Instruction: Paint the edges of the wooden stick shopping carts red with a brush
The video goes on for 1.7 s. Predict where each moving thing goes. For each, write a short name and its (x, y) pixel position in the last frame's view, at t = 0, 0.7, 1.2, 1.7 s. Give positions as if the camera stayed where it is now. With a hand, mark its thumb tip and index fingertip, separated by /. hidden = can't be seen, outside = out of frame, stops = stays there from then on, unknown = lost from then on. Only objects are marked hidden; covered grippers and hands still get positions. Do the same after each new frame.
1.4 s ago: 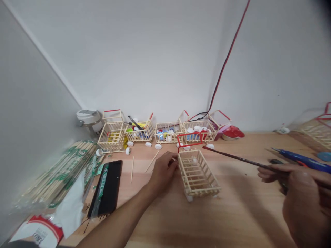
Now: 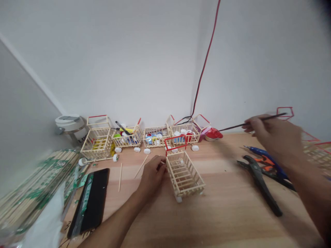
thin dark paintbrush: (252, 123) (241, 126) (241, 129) (248, 152)
right hand: (254, 122)/(247, 129) (241, 124)/(238, 127) (240, 129)/(238, 131) (257, 148)/(245, 153)

